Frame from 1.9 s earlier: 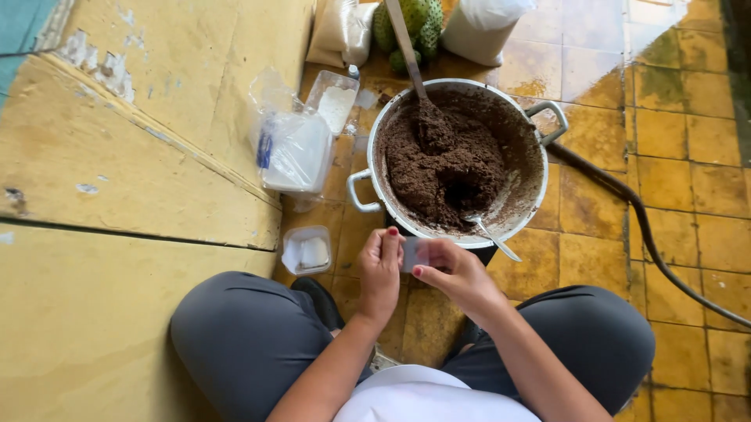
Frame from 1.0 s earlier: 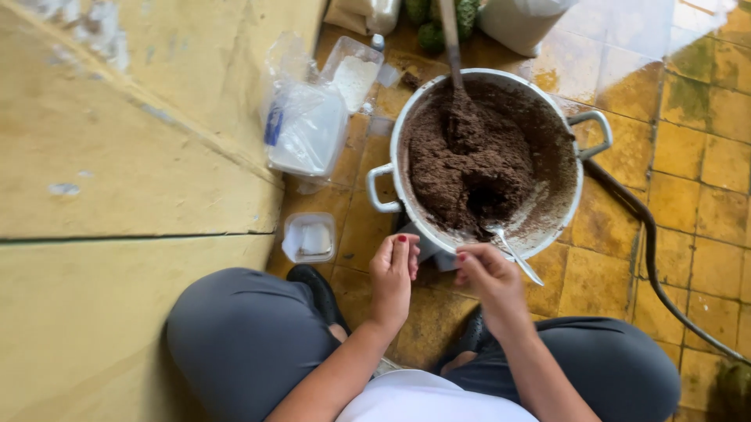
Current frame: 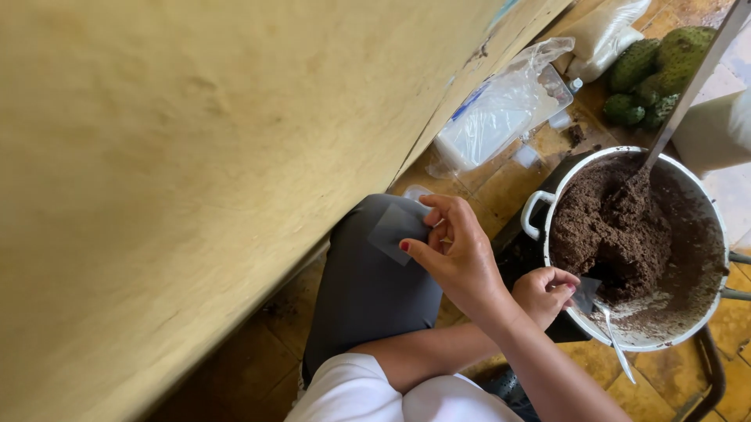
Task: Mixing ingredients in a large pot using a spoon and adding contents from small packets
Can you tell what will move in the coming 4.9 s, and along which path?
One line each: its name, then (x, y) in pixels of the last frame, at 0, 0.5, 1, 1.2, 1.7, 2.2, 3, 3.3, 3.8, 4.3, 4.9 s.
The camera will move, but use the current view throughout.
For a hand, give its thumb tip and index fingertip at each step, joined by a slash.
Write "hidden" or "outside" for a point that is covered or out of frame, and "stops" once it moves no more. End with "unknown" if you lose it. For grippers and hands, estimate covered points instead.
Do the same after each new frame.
metal spoon: (613, 338) (613, 338) (614, 311) (617, 303) (609, 284) (624, 281) (630, 288) (621, 301) (632, 310) (604, 294) (585, 290)
small clear plastic wrapper: (586, 293) (557, 293) (555, 287) (553, 289) (553, 290) (554, 292) (555, 291) (555, 291) (558, 288) (553, 266) (554, 265)
left hand: (572, 287)/(579, 283) (551, 287)/(554, 262) (546, 287)/(545, 258) (544, 286)/(545, 261) (544, 285)/(546, 264) (545, 287)/(548, 265) (545, 286)/(549, 264) (546, 286)/(549, 264) (550, 284)/(551, 260) (545, 265)/(552, 244) (545, 262)/(553, 243)
right hand: (409, 241)/(428, 202) (655, 298)/(661, 284) (616, 328)/(615, 322) (625, 315)/(619, 308) (597, 303)/(596, 294) (628, 291)/(621, 288) (638, 301)/(628, 297) (627, 307)/(617, 305) (665, 320)/(647, 316) (622, 303)/(611, 297) (608, 307)/(596, 295)

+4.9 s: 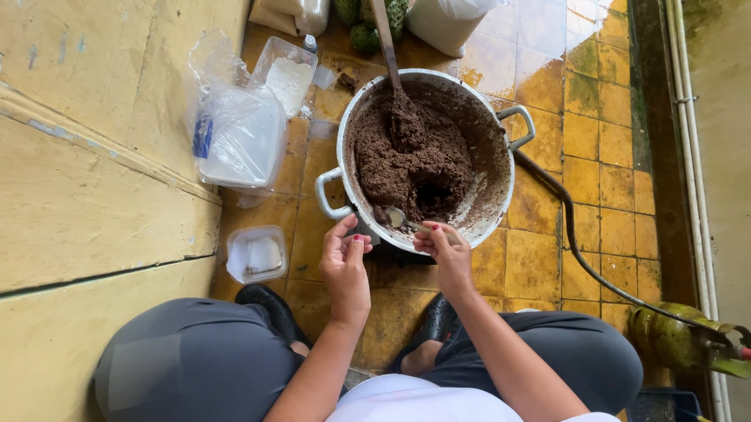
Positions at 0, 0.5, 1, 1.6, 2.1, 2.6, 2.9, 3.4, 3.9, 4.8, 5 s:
metal spoon: (414, 225) (398, 222) (408, 225) (442, 200) (416, 232) (403, 243) (403, 243) (407, 243) (417, 248) (446, 234) (473, 230)
left hand: (358, 237)/(352, 217) (359, 239)/(353, 217) (360, 240)/(354, 219) (357, 236)/(358, 216) (372, 241)/(367, 218) (374, 247)/(361, 216) (373, 250)/(359, 218) (368, 244)/(352, 215) stops
right hand: (436, 228)/(425, 223) (405, 236)/(397, 228) (426, 231)/(417, 227) (470, 224)/(461, 210) (429, 261)/(424, 254) (420, 267)/(413, 259) (418, 270)/(413, 262) (425, 266)/(420, 258) (429, 263)/(423, 257) (446, 241)/(443, 230) (478, 304)/(468, 296)

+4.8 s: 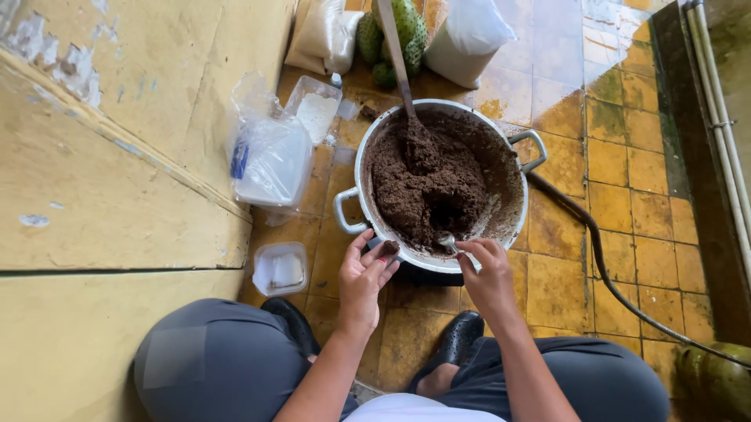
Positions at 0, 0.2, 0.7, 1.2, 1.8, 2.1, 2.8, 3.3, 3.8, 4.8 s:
metal spoon: (460, 251) (481, 245) stops
small clear plastic wrapper: (386, 249) (386, 246) (390, 249) (400, 252) (408, 274) (405, 273) (408, 269) (415, 277) (418, 272) (430, 277)
left hand: (384, 262)/(371, 229) (381, 260)/(369, 230) (383, 261)/(372, 232) (383, 262)/(381, 237) (393, 264)/(399, 258) (393, 264)/(397, 261) (396, 275)/(399, 252) (420, 283)/(417, 264) (416, 278)/(413, 265) (426, 287)/(425, 265)
right hand: (460, 258)/(457, 247) (477, 303)/(468, 296) (573, 408)/(556, 403) (472, 258)/(473, 238) (421, 279)/(420, 265) (422, 278)/(416, 258) (428, 275)/(414, 254) (433, 282)/(423, 266) (435, 278)/(435, 276) (447, 288)/(445, 280)

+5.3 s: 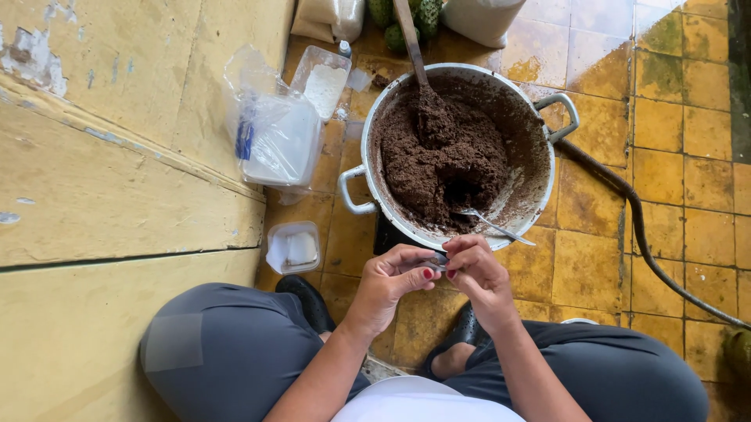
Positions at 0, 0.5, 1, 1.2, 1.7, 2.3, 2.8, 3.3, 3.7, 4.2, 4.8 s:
small clear plastic wrapper: (433, 265) (436, 267) (435, 273) (437, 273) (435, 271) (420, 264) (431, 273) (434, 279) (435, 281) (437, 274) (428, 263)
left hand: (436, 270)/(434, 252) (428, 267)/(429, 258) (430, 273)/(432, 264) (432, 273)/(436, 263) (445, 277)/(443, 257) (408, 252)/(428, 247) (420, 261)/(422, 259) (425, 267)/(429, 265) (428, 269)/(432, 266) (424, 265)/(425, 261) (418, 262)/(419, 251)
right hand: (449, 270)/(447, 268) (455, 266)/(458, 251) (451, 265)/(420, 245) (456, 265)/(420, 246) (447, 263)/(424, 245) (434, 266)/(435, 261) (440, 263)/(439, 263) (445, 267)/(442, 271) (445, 267)/(443, 272) (451, 267)/(446, 254) (439, 276)/(434, 257)

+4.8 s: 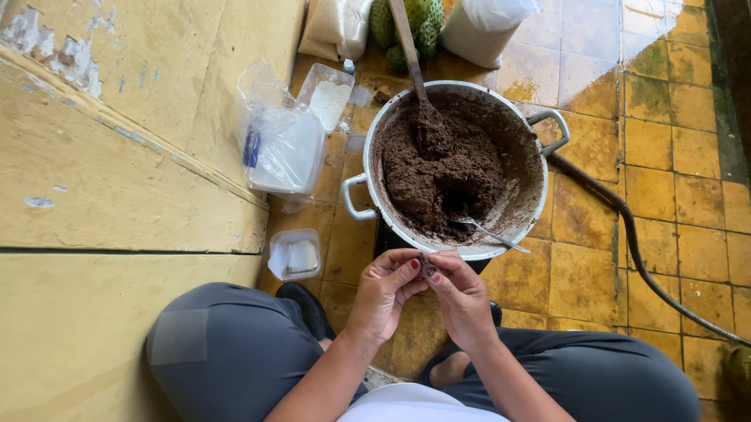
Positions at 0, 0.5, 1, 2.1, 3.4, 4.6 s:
left hand: (416, 265)/(417, 254) (422, 270)/(424, 257) (423, 270)/(426, 261) (425, 270)/(429, 258) (427, 274)/(424, 271) (426, 276)/(428, 271)

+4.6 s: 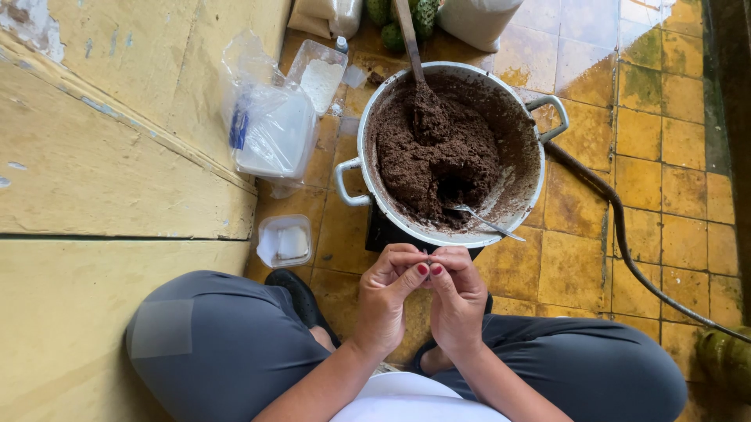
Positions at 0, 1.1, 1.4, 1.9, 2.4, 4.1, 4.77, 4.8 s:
small clear plastic wrapper: (162, 328) (162, 328) (162, 328) (162, 328) (162, 328) (162, 328) (154, 322) (171, 310)
left hand: (424, 268)/(425, 263) (406, 252)/(405, 241) (420, 265)/(422, 256) (423, 267)/(423, 263) (414, 262)/(413, 239) (459, 347)/(453, 340) (175, 313)/(118, 294) (176, 313)/(123, 291)
right hand: (437, 267)/(433, 264) (436, 254)/(432, 251) (432, 263)/(430, 260) (432, 266)/(431, 263) (450, 260)/(447, 252) unknown

